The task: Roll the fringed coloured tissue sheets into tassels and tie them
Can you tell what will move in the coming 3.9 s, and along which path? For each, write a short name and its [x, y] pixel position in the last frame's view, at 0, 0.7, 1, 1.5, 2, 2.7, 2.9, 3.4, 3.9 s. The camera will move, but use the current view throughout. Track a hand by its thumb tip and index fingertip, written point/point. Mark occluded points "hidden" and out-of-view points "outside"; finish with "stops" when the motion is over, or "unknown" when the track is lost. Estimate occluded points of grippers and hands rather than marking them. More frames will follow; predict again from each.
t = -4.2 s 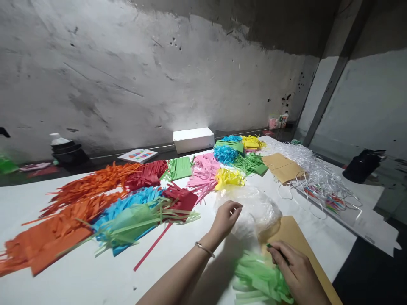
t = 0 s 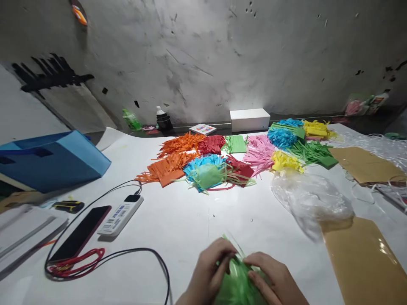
light green tissue tassel: [237, 283] [174, 238] [179, 233] stops
light green fringed tissue sheet: [209, 175] [204, 179] [228, 219] [252, 246] [254, 249] [259, 264] [258, 254] [249, 257] [245, 262]
left hand: [228, 252]/[236, 256] [198, 210]/[196, 193] [224, 227]/[235, 223] [230, 236]/[241, 230] [247, 254]/[261, 238] [249, 243]/[266, 232] [241, 226]/[249, 230] [230, 270]/[242, 277] [242, 302]/outside
right hand: [252, 271]/[246, 266] [213, 180]/[213, 184] [244, 234]/[234, 232] [271, 260]/[259, 253] [282, 266]/[261, 250] [270, 255]/[272, 272] [289, 254]/[272, 250] [303, 273]/[287, 244] [250, 243]/[237, 229]

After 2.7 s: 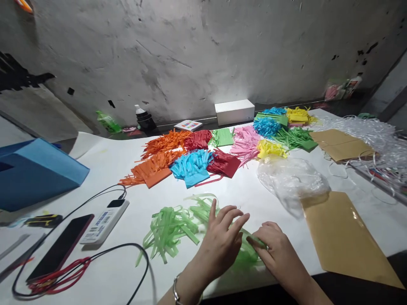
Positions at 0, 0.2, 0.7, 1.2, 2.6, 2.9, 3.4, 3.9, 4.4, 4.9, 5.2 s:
light green fringed tissue sheet: [242, 246] [240, 237] [234, 240] [230, 245] [234, 254] [237, 250] [237, 252] [242, 254] [245, 254] [237, 245] [238, 246]
left hand: [234, 229]/[249, 217] [226, 214]/[234, 217] [218, 256]/[230, 260] [228, 282]/[232, 284] [215, 283]/[230, 270] [219, 277]/[230, 275] [221, 277]/[228, 278] [225, 283]/[232, 286] [233, 281]/[235, 286] [239, 284]/[240, 279] [217, 262]/[226, 260]
right hand: [254, 237]/[256, 251] [270, 233]/[255, 231] [284, 247]/[270, 224] [238, 229]/[225, 218] [257, 266]/[241, 255] [275, 239]/[264, 230] [255, 254]/[251, 226] [261, 259]/[248, 218] [298, 213]/[290, 201] [224, 279]/[227, 236] [260, 271]/[256, 248]

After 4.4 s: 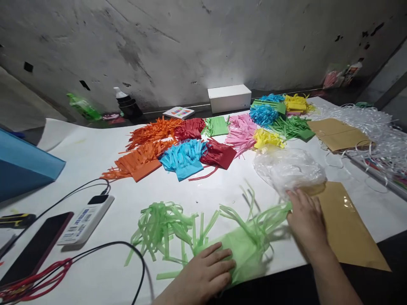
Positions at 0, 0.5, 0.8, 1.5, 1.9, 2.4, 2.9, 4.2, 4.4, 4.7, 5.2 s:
light green fringed tissue sheet: [242, 252] [233, 241] [234, 241] [232, 237] [230, 235] [230, 236] [228, 239] [231, 238] [231, 238] [226, 240] [229, 241]
left hand: [229, 278]/[230, 282] [235, 279]/[236, 273] [212, 257]/[222, 255] [215, 229]/[214, 240] [216, 227]/[215, 238] [222, 242]/[228, 246] [215, 237]/[216, 246] [214, 240]/[216, 245] [214, 238]/[219, 240] [220, 242]/[224, 245] [220, 244]/[221, 249]
right hand: [294, 205]/[286, 193] [219, 273]/[222, 231] [255, 263]/[252, 241] [249, 229]/[252, 242] [242, 239]/[238, 235] [236, 245]/[232, 240] [241, 234]/[243, 243] [247, 227]/[248, 235] [246, 230]/[239, 233] [233, 240]/[229, 243] [239, 237]/[239, 245]

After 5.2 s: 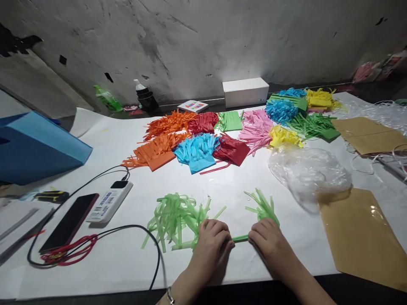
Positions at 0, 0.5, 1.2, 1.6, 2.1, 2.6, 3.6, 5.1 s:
light green fringed tissue sheet: [240, 238] [241, 237] [246, 268] [250, 273] [260, 272] [265, 269] [263, 245] [254, 274]
left hand: [230, 239]/[231, 244] [231, 235]/[233, 240] [254, 256]/[248, 263] [255, 257]/[254, 262] [246, 201]/[254, 198] [259, 222]/[256, 223] [252, 265]/[258, 270] [248, 259]/[252, 269]
right hand: [250, 235]/[250, 243] [252, 232]/[250, 240] [260, 256]/[252, 259] [260, 265]/[255, 253] [271, 249]/[273, 267] [276, 247]/[275, 262] [281, 271]/[270, 280] [264, 269]/[259, 279]

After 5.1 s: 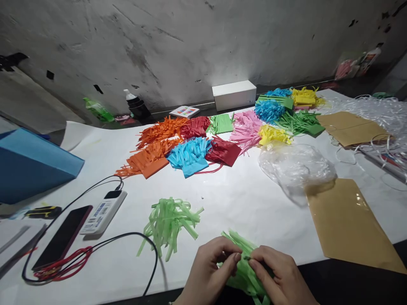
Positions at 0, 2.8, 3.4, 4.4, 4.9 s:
light green fringed tissue sheet: [245, 267] hidden hidden [149, 212] [149, 212]
yellow fringed tissue sheet: [274, 136] [274, 136] [267, 135] [235, 228] [232, 229]
clear plastic bag: [297, 168] [297, 168] [308, 155] [316, 157] [316, 157]
left hand: [238, 254]/[243, 262] [237, 179]/[241, 170] [261, 129]/[258, 132] [237, 218]/[237, 212] [231, 220]/[233, 233]
right hand: [254, 262]/[250, 272] [271, 186]/[263, 171] [301, 170]/[292, 164] [241, 218]/[236, 222] [241, 225]/[243, 231]

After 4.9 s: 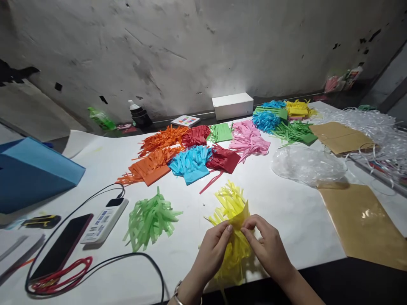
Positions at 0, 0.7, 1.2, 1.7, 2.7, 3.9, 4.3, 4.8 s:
yellow fringed tissue sheet: [234, 233] [240, 248] [241, 245] [241, 245] [242, 252] [242, 262] [245, 263] [246, 268]
left hand: [234, 225]/[235, 238] [237, 227]/[229, 244] [240, 234]/[238, 247] [233, 244]/[237, 241] [241, 244]/[244, 255] [240, 248]/[240, 257] [237, 241]/[247, 242] [239, 240]/[246, 242]
right hand: [243, 229]/[245, 235] [260, 230]/[249, 231] [241, 246]/[241, 235] [247, 238]/[248, 244] [247, 241]/[254, 250] [253, 241]/[250, 241] [251, 237]/[245, 239] [249, 241]/[247, 250]

